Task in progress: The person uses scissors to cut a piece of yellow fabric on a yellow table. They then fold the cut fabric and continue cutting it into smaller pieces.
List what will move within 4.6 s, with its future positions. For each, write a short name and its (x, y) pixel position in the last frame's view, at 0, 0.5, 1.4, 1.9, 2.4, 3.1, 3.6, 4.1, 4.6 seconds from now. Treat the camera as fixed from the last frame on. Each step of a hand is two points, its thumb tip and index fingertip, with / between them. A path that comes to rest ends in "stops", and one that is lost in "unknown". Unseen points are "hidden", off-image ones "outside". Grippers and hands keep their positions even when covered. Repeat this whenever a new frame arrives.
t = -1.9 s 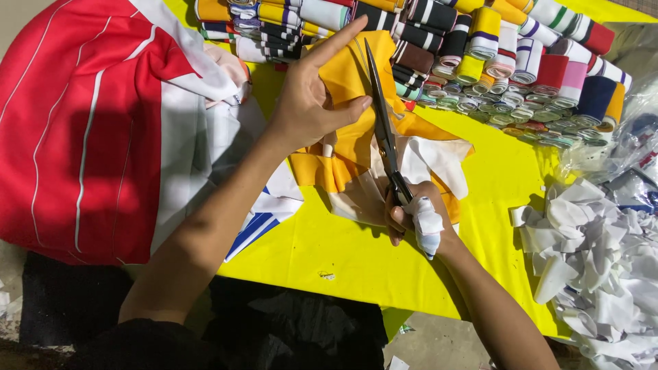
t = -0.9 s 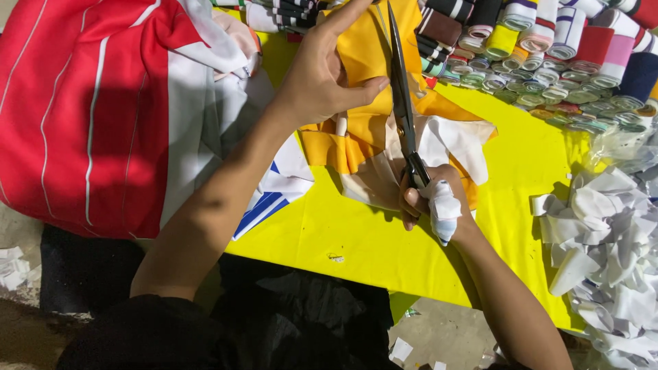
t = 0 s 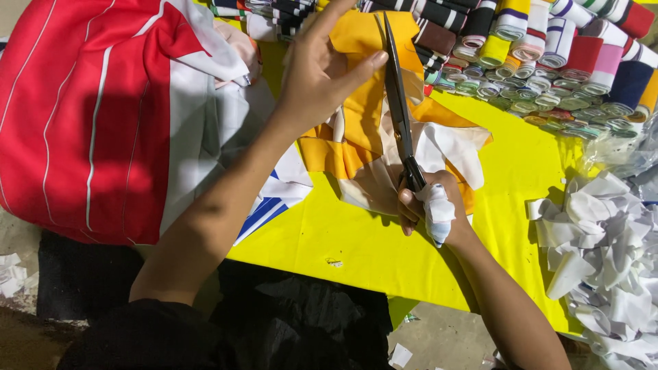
left hand: (382, 54)/outside (387, 78)/outside (389, 85)/outside (391, 89)/outside (391, 88)/outside (385, 63)/outside (386, 78)/outside (388, 84)/outside (387, 85)/outside
right hand: (398, 191)/(406, 200) (404, 195)/(416, 208) (402, 191)/(416, 210) (400, 192)/(408, 203) (404, 195)/(411, 209) (399, 191)/(414, 205) (410, 198)/(413, 209) (395, 193)/(407, 203) (393, 194)/(407, 205)

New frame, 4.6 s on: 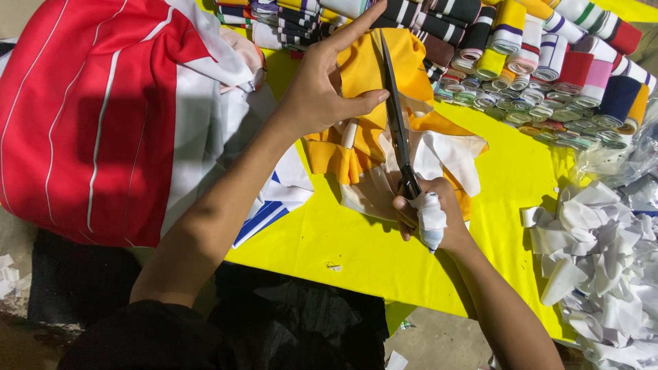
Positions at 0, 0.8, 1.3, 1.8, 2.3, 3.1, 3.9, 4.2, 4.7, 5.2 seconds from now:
left hand: (387, 93)/(385, 6) (384, 78)/outside (393, 87)/(380, 5) (394, 90)/(382, 8) (394, 93)/(382, 8) (397, 98)/(388, 12) (384, 70)/outside (391, 83)/(374, 9) (394, 85)/(377, 8) (397, 92)/(381, 10)
right hand: (391, 199)/(405, 210) (406, 200)/(410, 211) (407, 199)/(407, 212) (408, 197)/(408, 210) (401, 197)/(406, 208) (400, 195)/(410, 209) (409, 203)/(412, 212) (412, 204)/(409, 210) (403, 198)/(409, 213) (405, 197)/(406, 208)

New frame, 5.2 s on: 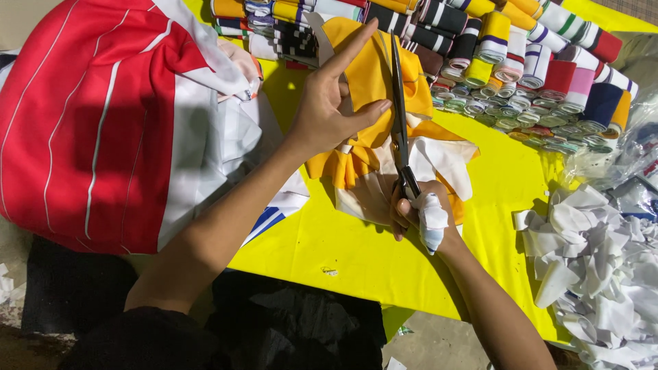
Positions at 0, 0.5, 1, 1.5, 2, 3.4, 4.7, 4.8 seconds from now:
left hand: (390, 100)/(373, 23) (388, 109)/(376, 24) (382, 89)/(370, 19) (380, 88)/(361, 14) (387, 95)/(368, 19) (392, 106)/(374, 23) (377, 75)/(368, 26) (377, 79)/(365, 22)

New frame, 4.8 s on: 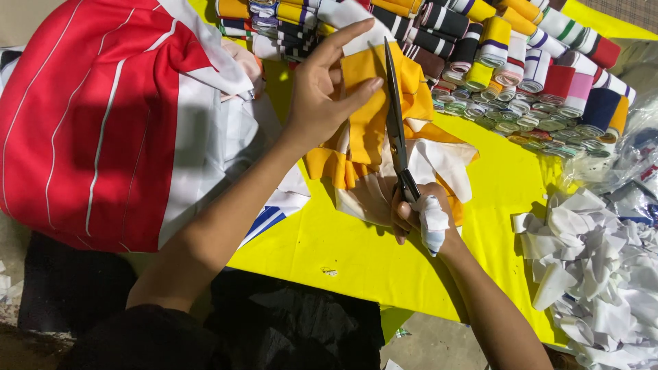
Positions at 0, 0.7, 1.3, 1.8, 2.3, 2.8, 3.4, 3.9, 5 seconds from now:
yellow and white fabric piece: (375, 132) (382, 130) (382, 130) (383, 131) (387, 130) (388, 135) (383, 124) (371, 129) (370, 131)
left hand: (379, 82)/(368, 25) (388, 98)/(372, 31) (390, 101)/(373, 30) (392, 103)/(378, 30) (394, 106)/(379, 32) (396, 112)/(382, 35) (384, 89)/(369, 33) (333, 69)/(336, 48) (359, 84)/(358, 66)

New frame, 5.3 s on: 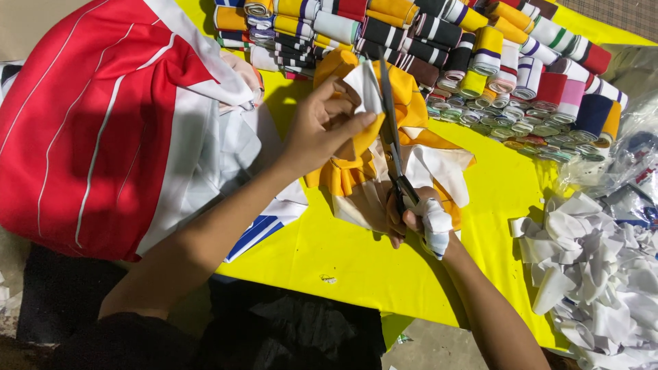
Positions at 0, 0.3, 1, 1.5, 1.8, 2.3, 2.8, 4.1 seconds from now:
large black scissors: (395, 159) (398, 160) (401, 158) (407, 155) (408, 154) (395, 160) (394, 160) (382, 172)
left hand: (376, 119)/(363, 99) (380, 119)/(370, 117) (377, 118)/(371, 117) (384, 136)/(380, 131) (342, 88)/(323, 64) (316, 61)/(295, 37) (322, 69)/(329, 62) (340, 137)/(364, 101)
right hand: (405, 220)/(404, 228) (403, 223)/(401, 226) (407, 232)/(398, 229) (420, 227)/(404, 224) (418, 209)/(414, 219) (401, 211)/(403, 216) (407, 213)/(414, 223) (393, 236)/(402, 241)

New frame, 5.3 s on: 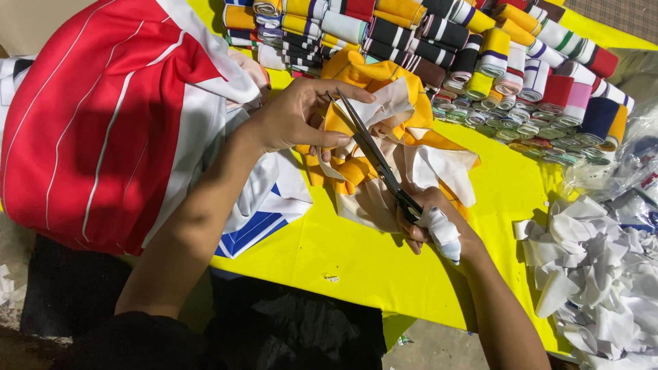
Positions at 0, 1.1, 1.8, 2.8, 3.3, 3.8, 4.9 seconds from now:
left hand: (349, 141)/(374, 96) (353, 150)/(376, 109) (353, 149)/(375, 109) (354, 141)/(376, 95) (357, 148)/(380, 102) (356, 149)/(382, 100) (357, 154)/(383, 106)

